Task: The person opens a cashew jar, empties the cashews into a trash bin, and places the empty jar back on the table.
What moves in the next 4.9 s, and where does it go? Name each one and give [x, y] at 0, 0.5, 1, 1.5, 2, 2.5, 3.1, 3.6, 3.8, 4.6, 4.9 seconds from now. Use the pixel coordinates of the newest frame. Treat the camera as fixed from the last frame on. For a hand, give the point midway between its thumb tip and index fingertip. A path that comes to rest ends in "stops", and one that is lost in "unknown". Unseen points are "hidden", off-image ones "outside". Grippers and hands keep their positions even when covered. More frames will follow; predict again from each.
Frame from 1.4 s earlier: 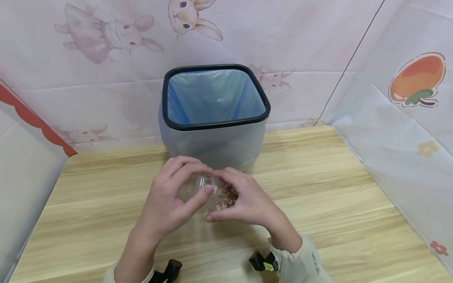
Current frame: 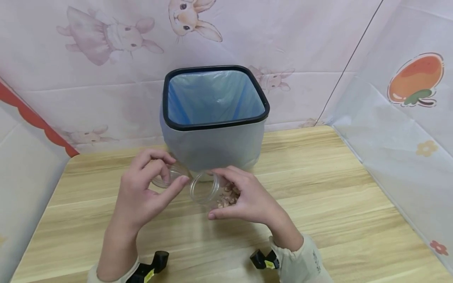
clear round jar lid: [166, 175] [162, 174] [166, 169] [163, 171] [164, 174] [159, 177] [149, 182] [149, 187] stops
left hand: [172, 183] [179, 162] [170, 163] [170, 167] [171, 171] [166, 175] [156, 181] [155, 185] [155, 187] [156, 195] [159, 193]

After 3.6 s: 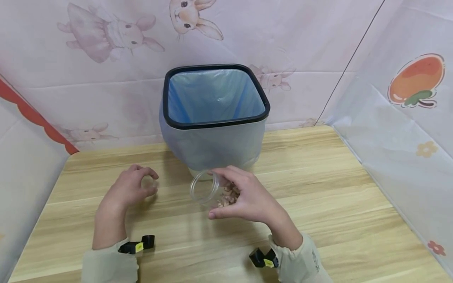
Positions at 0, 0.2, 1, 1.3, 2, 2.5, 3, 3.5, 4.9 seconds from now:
clear plastic jar: [217, 191] [216, 191] [216, 191] [216, 190] [223, 187] [224, 187] [223, 187] [230, 187] [270, 98]
clear round jar lid: [148, 185] [148, 186] [147, 188] [149, 188] hidden hidden hidden [135, 191] hidden
cashews: [229, 195] [229, 194] [228, 195] [228, 194] [235, 191] [235, 192] [235, 191] [242, 192] [285, 109]
left hand: [155, 184] [155, 186] [155, 193] [158, 192] [161, 141] [194, 123] [194, 128] [195, 137] [190, 133]
right hand: [205, 193] [205, 194] [204, 194] [204, 193] [211, 188] [211, 188] [210, 189] [217, 189] [256, 105]

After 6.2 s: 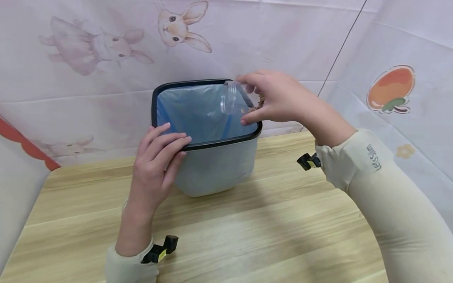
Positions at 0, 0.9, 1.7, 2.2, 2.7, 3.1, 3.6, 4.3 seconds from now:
clear plastic jar: [243, 99] [238, 102] [234, 108] [233, 108] [230, 111] [229, 112] [230, 111] [231, 105]
cashews: [259, 103] [241, 110] [232, 115] [235, 114] [233, 116] [228, 121] [233, 115] [234, 112]
right hand: [236, 103] [228, 105] [226, 109] [225, 110] [224, 111] [224, 112] [225, 111] [226, 103]

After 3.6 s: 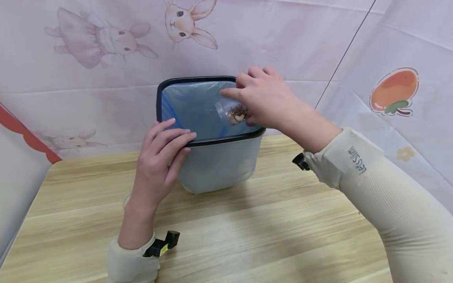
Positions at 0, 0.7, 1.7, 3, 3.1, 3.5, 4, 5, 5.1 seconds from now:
clear plastic jar: [236, 108] [237, 103] [232, 93] [256, 87] [265, 85] [293, 97] [296, 125] [279, 163] [278, 164]
cashews: [239, 113] [240, 110] [232, 106] hidden hidden hidden hidden hidden hidden
right hand: [230, 108] [232, 101] [221, 82] [244, 91] [252, 90] [280, 90] [290, 114] [277, 154] [275, 156]

